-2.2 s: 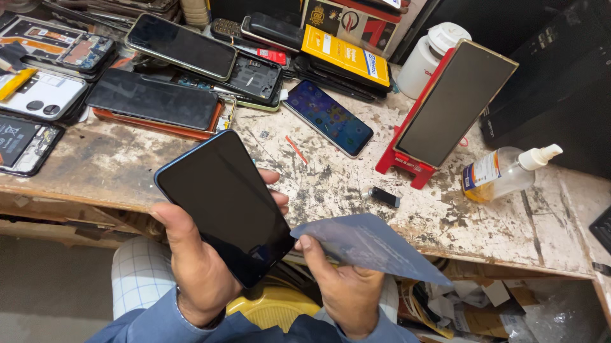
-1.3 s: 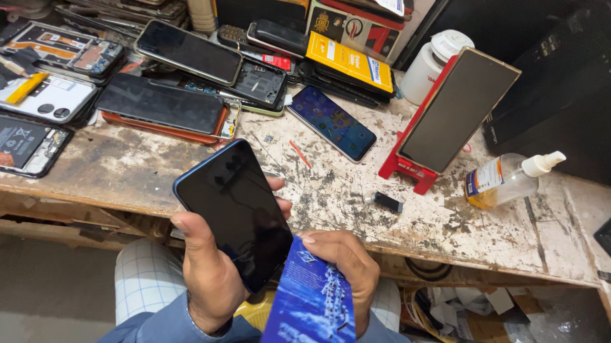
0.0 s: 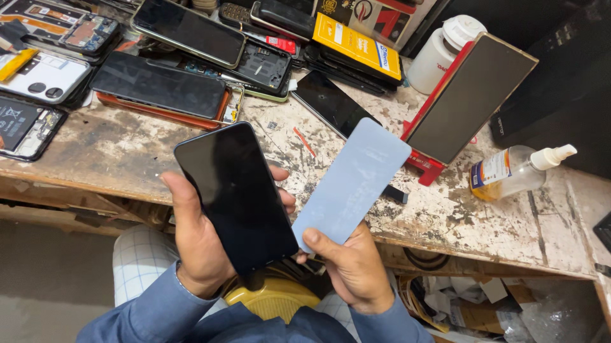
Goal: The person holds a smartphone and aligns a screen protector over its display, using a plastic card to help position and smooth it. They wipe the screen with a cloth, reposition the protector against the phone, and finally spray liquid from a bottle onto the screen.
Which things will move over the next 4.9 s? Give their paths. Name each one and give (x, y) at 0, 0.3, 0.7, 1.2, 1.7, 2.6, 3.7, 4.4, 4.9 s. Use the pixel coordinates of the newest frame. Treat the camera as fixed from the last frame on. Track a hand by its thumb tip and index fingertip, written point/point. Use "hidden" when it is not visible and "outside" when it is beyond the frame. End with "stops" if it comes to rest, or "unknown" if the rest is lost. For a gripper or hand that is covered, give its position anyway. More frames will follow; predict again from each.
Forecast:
blue-edged smartphone: (237, 196) (236, 195) (241, 202) (253, 201) (247, 204) (247, 240) (251, 261) (254, 267) (260, 259)
thin blue plastic card: (351, 186) (361, 193) (356, 190) (374, 208) (368, 208) (347, 231) (341, 202) (344, 198) (353, 192)
left hand: (158, 176)/(266, 162) (159, 176)/(256, 150) (172, 181)/(252, 157) (195, 183)/(254, 158) (190, 187)/(235, 164) (198, 218)/(256, 206) (200, 243)/(279, 253) (204, 250)/(278, 254) (213, 232)/(280, 241)
right hand: (306, 230)/(299, 212) (303, 233)/(307, 214) (298, 236)/(301, 223) (302, 230)/(324, 199) (297, 237)/(316, 208) (301, 243)/(302, 234) (301, 236)/(299, 229) (304, 231)/(301, 222) (308, 231)/(310, 216)

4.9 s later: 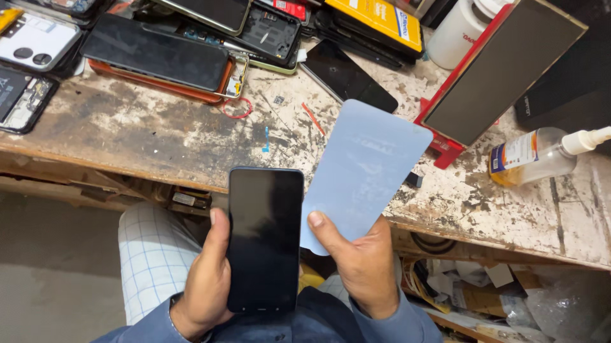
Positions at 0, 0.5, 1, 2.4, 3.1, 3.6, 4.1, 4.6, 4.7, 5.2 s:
blue-edged smartphone: (264, 239) (251, 227) (245, 209) (243, 199) (246, 166) (240, 159) (278, 218) (293, 282) (292, 279) (300, 283)
thin blue plastic card: (363, 173) (362, 199) (361, 221) (329, 226) (320, 176) (315, 159) (339, 157) (279, 212) (273, 208) (262, 210)
left hand: (217, 212)/(285, 222) (201, 199)/(279, 203) (180, 194)/(266, 176) (178, 191)/(266, 168) (185, 137)/(245, 114) (184, 126)/(256, 125) (194, 187)/(232, 167) (312, 325)/(291, 234) (308, 320)/(283, 237) (306, 304)/(295, 229)
right hand: (315, 213)/(317, 198) (309, 227)/(313, 210) (314, 239)/(312, 219) (318, 243)/(313, 224) (341, 182)/(323, 169) (328, 173)/(313, 155) (344, 208)/(339, 168) (311, 252)/(307, 240) (310, 248)/(304, 237) (310, 232)/(311, 230)

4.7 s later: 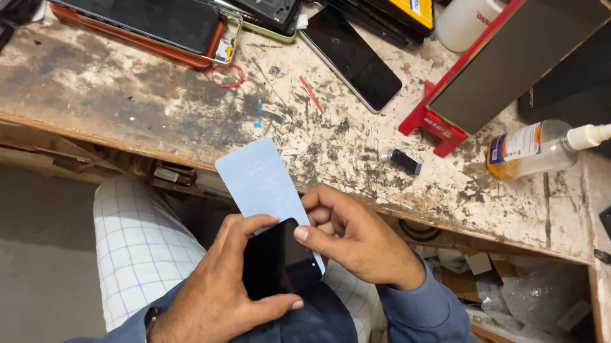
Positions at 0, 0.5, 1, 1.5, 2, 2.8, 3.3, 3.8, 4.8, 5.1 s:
blue-edged smartphone: (279, 262) (287, 266) (285, 269) (273, 268) (282, 270) (283, 278) (281, 281) (276, 285) (274, 279) (319, 209)
thin blue plastic card: (263, 189) (251, 190) (250, 195) (246, 209) (258, 200) (257, 190) (258, 190) (272, 186) (281, 191) (342, 149)
small black-handled suction cup: (404, 161) (404, 161) (404, 161) (404, 161) (402, 154) (283, 239) (284, 246) (271, 257) (273, 255) (302, 204)
left hand: (293, 304)/(271, 219) (292, 288)/(284, 211) (245, 256)/(224, 231) (356, 158)/(362, 139) (375, 151)/(383, 142) (276, 249)/(264, 240) (275, 257)/(270, 257) (258, 270)/(254, 266) (284, 278)/(255, 259) (297, 228)/(268, 208)
right hand: (299, 231)/(293, 220) (300, 215)/(301, 213) (300, 217)/(305, 217) (289, 220)/(289, 212) (299, 211)/(301, 209) (305, 221)/(308, 224) (307, 223)/(308, 225) (320, 224)/(326, 232) (324, 239)/(330, 238) (383, 223)/(401, 217)

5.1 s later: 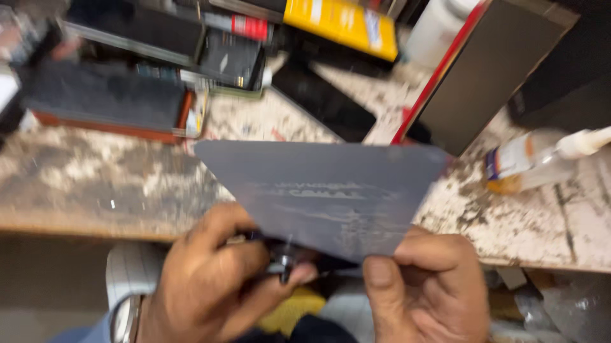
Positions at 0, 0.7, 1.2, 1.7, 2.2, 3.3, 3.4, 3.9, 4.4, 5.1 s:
blue-edged smartphone: (307, 262) (299, 179) (282, 183) (278, 180) (283, 174) (285, 174) (286, 177) (290, 185) (289, 175) (284, 174)
thin blue plastic card: (323, 195) (333, 132) (381, 151) (382, 219) (405, 205) (403, 194) (408, 195) (404, 199) (401, 190) (384, 183)
small black-handled suction cup: (284, 265) (274, 177) (263, 189) (257, 191) (265, 182) (265, 167) (263, 173) (271, 193) (260, 193) (257, 174)
left hand: (291, 283)/(255, 270) (287, 190)/(257, 165) (270, 201)/(246, 185) (264, 202)/(237, 194) (275, 204)/(255, 172) (253, 181)/(248, 166) (254, 190)/(244, 168) (252, 202)/(252, 190) (234, 203)/(247, 180) (260, 193)/(234, 174)
right hand: (376, 270)/(394, 260) (366, 193)/(378, 188) (374, 203)/(386, 211) (322, 210)/(335, 187) (327, 201)/(338, 173) (333, 199)/(353, 174) (335, 197)/(351, 175) (338, 197)/(357, 170) (341, 192)/(361, 163) (333, 190)/(352, 168)

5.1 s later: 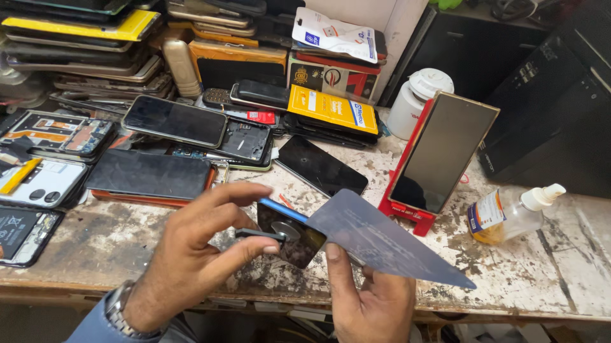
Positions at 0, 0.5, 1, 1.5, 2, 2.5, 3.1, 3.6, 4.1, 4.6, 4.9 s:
blue-edged smartphone: (290, 233) (289, 234) (292, 241) (294, 235) (294, 233) (296, 229) (294, 237) (288, 238) (285, 243) (274, 253) (264, 272)
thin blue plastic card: (380, 238) (377, 238) (377, 246) (385, 242) (381, 253) (386, 234) (382, 228) (382, 226) (380, 254) (391, 311) (399, 318)
small black-handled suction cup: (267, 234) (267, 233) (271, 239) (275, 246) (268, 222) (271, 218) hidden hidden hidden hidden hidden
left hand: (270, 251)/(247, 235) (272, 246)/(254, 234) (249, 257)/(282, 225) (258, 259)/(259, 237) (265, 229)/(263, 193) (267, 226)/(262, 187) (233, 254)/(279, 204) (230, 252)/(284, 219) (223, 260)/(271, 224) (216, 280)/(256, 252) (197, 297)/(246, 272)
right hand: (335, 247)/(351, 226) (334, 246)/(349, 225) (336, 249)/(346, 227) (340, 246)/(353, 221) (336, 252)/(343, 231) (339, 242)/(353, 220) (339, 244)/(352, 221) (335, 245)/(348, 223) (331, 253)/(339, 230) (354, 289)/(374, 285) (370, 304)/(390, 293)

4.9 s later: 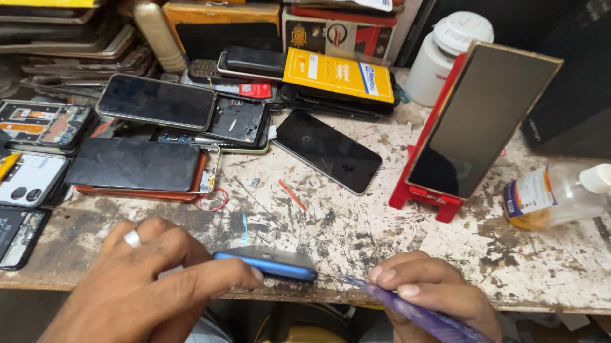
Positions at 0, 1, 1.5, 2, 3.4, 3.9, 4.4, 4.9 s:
blue-edged smartphone: (267, 263) (241, 292) (233, 294) (249, 290) (262, 285) (269, 283) (292, 266) (317, 242)
thin blue plastic card: (418, 316) (377, 324) (325, 340) (333, 334) (339, 325) (361, 323) (390, 306) (411, 256)
left hand: (199, 290)/(246, 267) (179, 340)/(208, 319) outside/(188, 329) outside/(218, 322) outside/(240, 316) outside/(247, 304) (216, 312)/(275, 273) (256, 274)/(294, 242)
right hand: (384, 298)/(407, 289) (402, 331)/(397, 305) (358, 336)/(357, 317) (363, 330)/(360, 309) (322, 306)/(320, 274) (337, 313)/(331, 281) (342, 286)/(349, 271) (364, 260)/(372, 246)

